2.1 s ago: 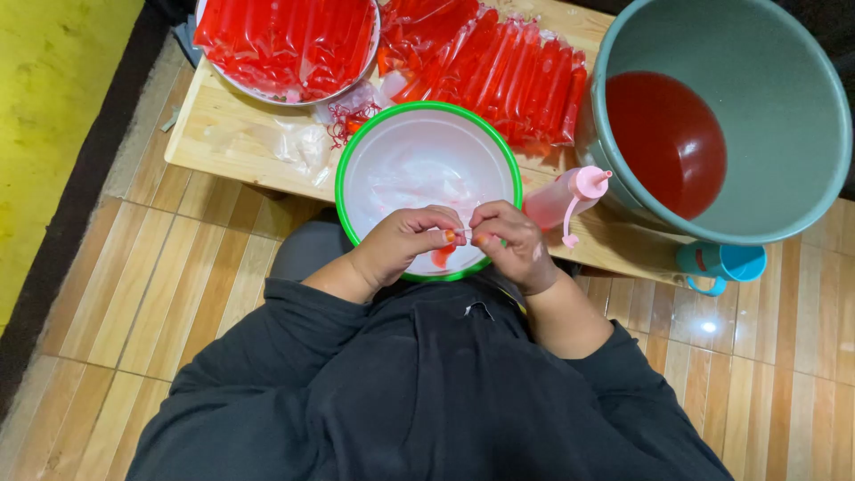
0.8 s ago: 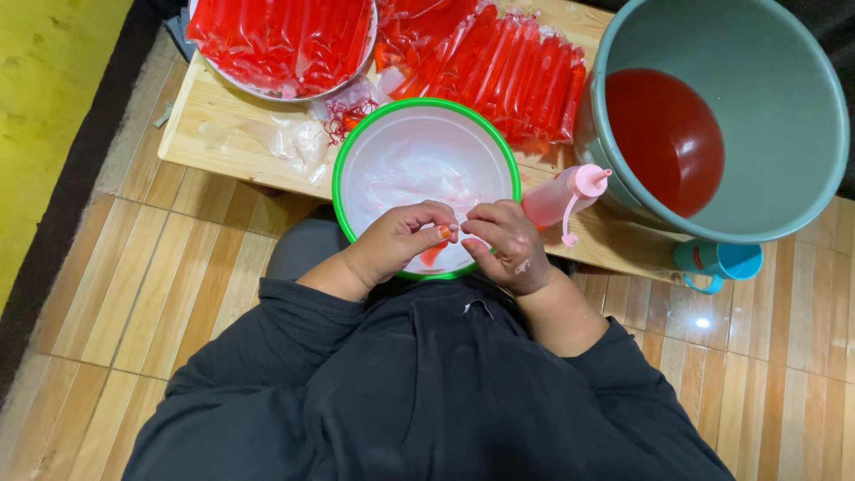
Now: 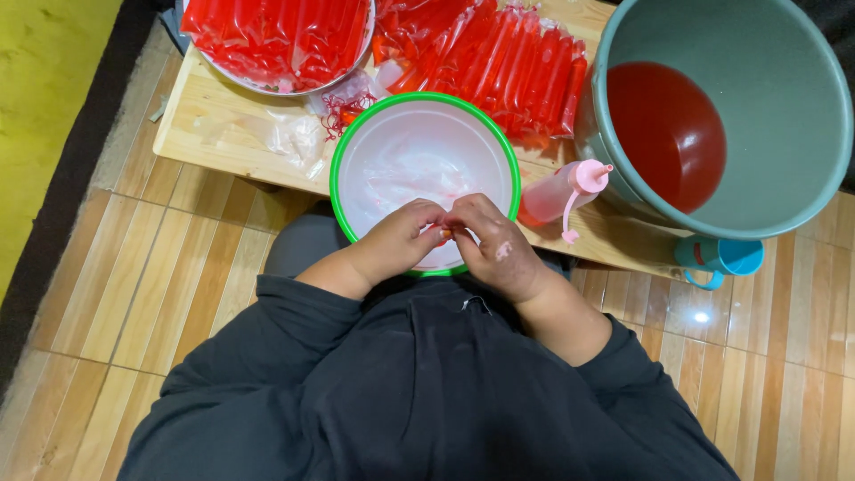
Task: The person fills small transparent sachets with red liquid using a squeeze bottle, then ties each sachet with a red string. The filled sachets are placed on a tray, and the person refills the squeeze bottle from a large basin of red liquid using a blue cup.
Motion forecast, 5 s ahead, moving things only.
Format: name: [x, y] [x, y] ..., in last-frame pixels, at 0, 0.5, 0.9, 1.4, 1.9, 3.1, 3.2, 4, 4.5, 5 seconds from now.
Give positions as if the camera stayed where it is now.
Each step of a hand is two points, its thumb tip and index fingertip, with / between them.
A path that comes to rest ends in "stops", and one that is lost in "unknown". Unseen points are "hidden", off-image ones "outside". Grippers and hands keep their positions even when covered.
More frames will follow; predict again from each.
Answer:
clear sachet of red liquid: [444, 237] [444, 233] [425, 244] [442, 238] [442, 232] [426, 224] [425, 227] [423, 228] [429, 215] [497, 88]
left hand: [446, 233]/[447, 235] [449, 226]/[450, 226] [443, 219]/[444, 223] [453, 238]/[449, 239] [449, 234]/[454, 231] [438, 225]/[436, 224] [436, 223]/[436, 223] [424, 189]/[433, 186] [406, 182]/[420, 162] [410, 215]/[415, 189]
right hand: [451, 228]/[441, 223] [462, 229]/[444, 215] [462, 233]/[463, 232] [468, 236]/[455, 224] [456, 230]/[446, 229] [441, 248]/[440, 215] [442, 255]/[444, 206] [417, 239]/[412, 218] [420, 227]/[417, 212] [484, 102]/[507, 77]

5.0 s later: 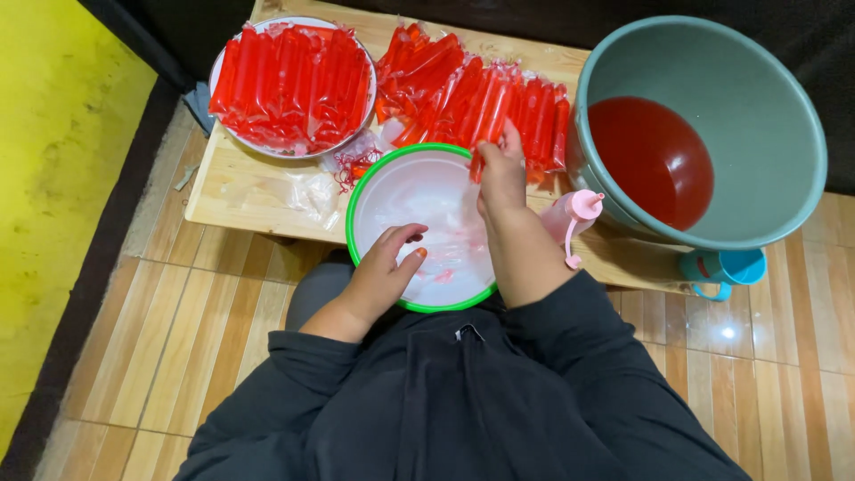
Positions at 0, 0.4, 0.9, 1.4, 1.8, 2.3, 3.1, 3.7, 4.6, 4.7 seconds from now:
clear sachet of red liquid: [490, 131] [526, 102] [524, 108] stops
clear plastic sachet: hidden hidden hidden hidden [460, 235] [461, 234] [440, 250] [453, 224] [459, 250] [460, 248]
left hand: [423, 252]/[425, 227] [405, 262]/[410, 242] [407, 250]/[415, 238] [457, 240]/[454, 228] [447, 224]/[450, 225] [444, 248]/[446, 232] [442, 235]/[444, 230] [437, 234]/[436, 230] [446, 256]/[440, 253] [444, 259]/[436, 256]
right hand: [480, 144]/[498, 120] [507, 128]/[523, 95] [457, 170]/[454, 144] [490, 243]/[485, 236] [495, 245]/[490, 241] [471, 231]/[469, 236] [470, 241]/[466, 225] [467, 230]/[474, 219] [473, 243]/[476, 245] [480, 249]/[487, 229]

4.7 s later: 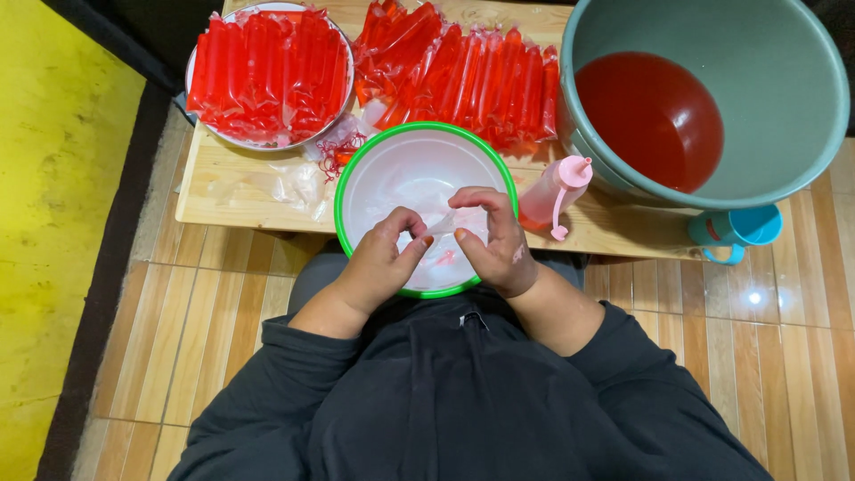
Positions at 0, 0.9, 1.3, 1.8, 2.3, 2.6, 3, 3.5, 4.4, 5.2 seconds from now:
clear plastic sachet: [441, 227] [435, 233] [437, 235] [438, 234] [440, 223] [458, 222] [458, 220] [455, 220] [434, 248] [431, 245]
pink-capped squeeze bottle: [552, 192] [552, 192] [552, 192] [552, 192] [552, 192] [549, 197] [549, 201] [557, 211] [539, 128] [518, 124]
left hand: [427, 240]/[420, 237] [427, 249]/[425, 243] [427, 247]/[423, 244] [427, 251]/[428, 244] [426, 244]/[421, 241] [443, 243]/[440, 240] [436, 239]/[433, 233] [437, 236]/[433, 235] [458, 220]/[458, 231] [446, 216]/[457, 225]
right hand: [459, 227]/[464, 205] [448, 244]/[445, 232] [439, 250]/[443, 239] [441, 246]/[441, 240] [561, 250]/[556, 260] [510, 215]/[555, 172] [528, 230]/[565, 177] [569, 235]/[566, 175] [536, 126]/[517, 156] [496, 125]/[472, 128]

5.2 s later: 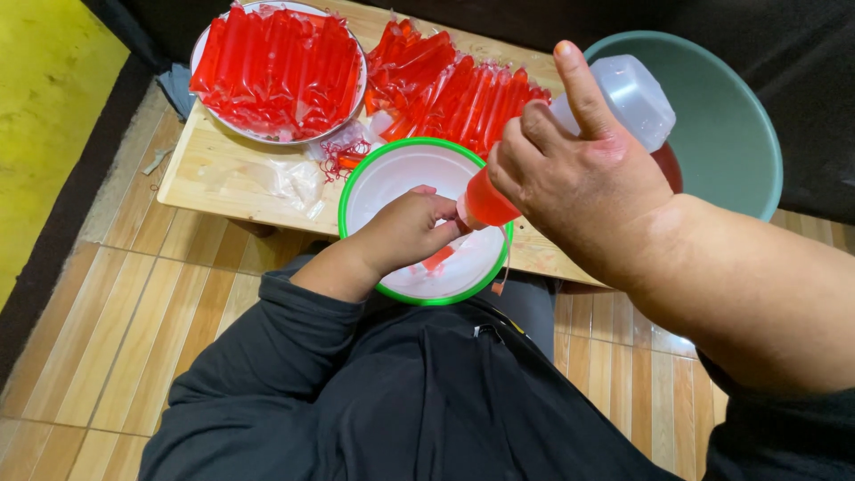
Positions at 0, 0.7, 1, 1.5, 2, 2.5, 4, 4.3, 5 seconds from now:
clear plastic sachet: [440, 254] [440, 255] [436, 244] [443, 254] [440, 234] [436, 235] stops
pink-capped squeeze bottle: [564, 150] [563, 153] [568, 157] [566, 178] [550, 219] stops
left hand: [458, 228]/[466, 238] [463, 227]/[469, 237] [462, 224]/[466, 236] [471, 223]/[469, 236] [450, 213]/[453, 210] [439, 213]/[445, 208] [316, 180]/[321, 176] [331, 177]/[330, 171] [322, 160]/[320, 158]
right hand: [541, 147]/[515, 147] [545, 139]/[532, 157] [547, 137]/[537, 157] [580, 201]/[544, 163] [533, 239]/[566, 201] [533, 257]/[549, 266] [459, 226]/[462, 223] stops

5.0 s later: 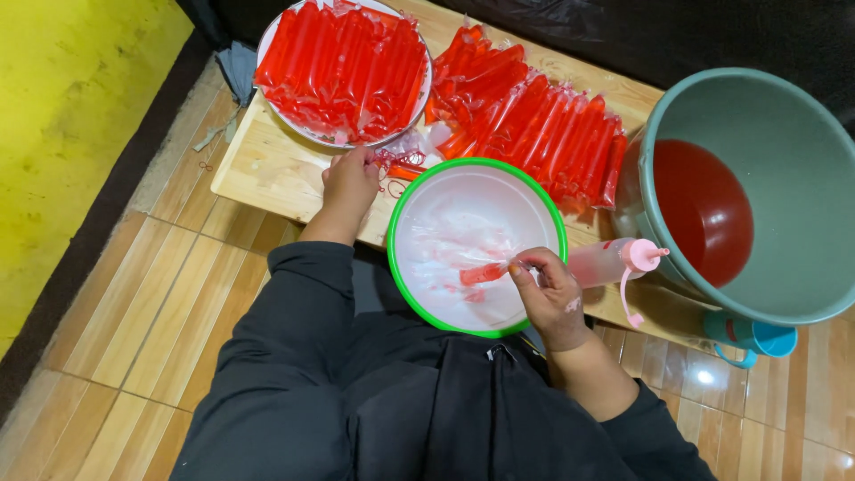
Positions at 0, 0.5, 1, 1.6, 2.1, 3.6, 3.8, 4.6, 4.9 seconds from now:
clear plastic sachet: [486, 273] [513, 278] [509, 293] [463, 287] [457, 277] [443, 275] [508, 266] [595, 430] [581, 255]
small bunch of red strings: [379, 160] [462, 212] [465, 244] stops
red elastic string: hidden hidden hidden hidden hidden [491, 254] [494, 297] [521, 312] [533, 319]
left hand: [376, 167]/[374, 165] [452, 214]/[452, 211] [467, 242]/[480, 230] [471, 267]/[475, 267] [454, 275]/[444, 270] [444, 254]/[433, 264] [510, 252]/[503, 268] [554, 325]/[528, 325] [539, 294]/[520, 296]
right hand: [512, 265]/[516, 264] [541, 270]/[546, 268] [527, 279]/[531, 279] [504, 237]/[508, 229] [472, 242]/[459, 234] [564, 233]/[549, 265] [490, 386]/[470, 368] [506, 310]/[483, 295] [520, 396]/[503, 376]

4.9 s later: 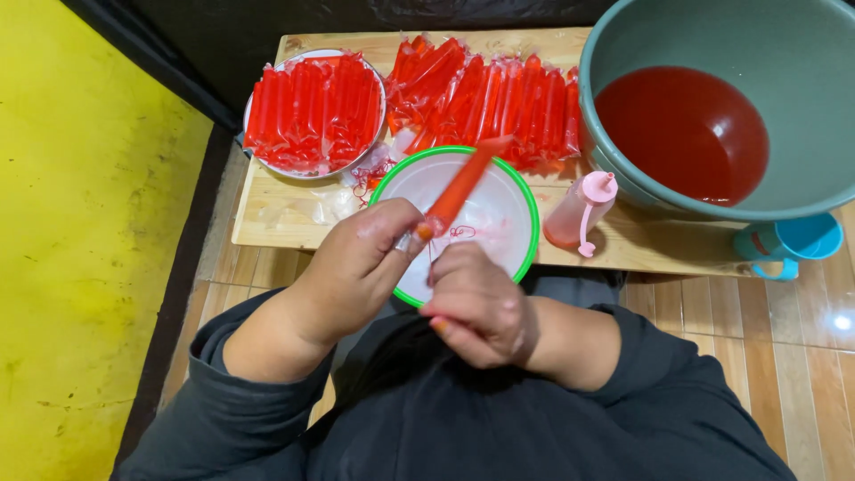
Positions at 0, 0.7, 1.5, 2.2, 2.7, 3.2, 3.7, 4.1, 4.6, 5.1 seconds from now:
clear plastic sachet: [458, 190] [458, 331] [495, 211] [412, 296] [464, 314] [427, 241] [421, 247] [430, 254] [433, 282] [439, 279]
red elastic string: [432, 257] [438, 244] [443, 235] [448, 228] [440, 251] [428, 239] [425, 244] [436, 250] hidden hidden
left hand: [424, 232]/[421, 241] [425, 253]/[418, 258] [428, 242]/[428, 257] [418, 254]/[416, 256] [435, 262]/[424, 269] [421, 229]/[426, 219] [416, 251]/[414, 248] [432, 248]/[430, 247] [447, 266]/[463, 258] [449, 256]/[457, 262]
right hand: [434, 325]/[419, 312] [438, 241]/[435, 230] [434, 279]/[426, 264] [457, 234]/[463, 235] [452, 236]/[429, 231] [427, 241]/[427, 242] [432, 242]/[432, 245] [435, 245]/[431, 244] [451, 259]/[449, 265] [460, 258]/[471, 263]

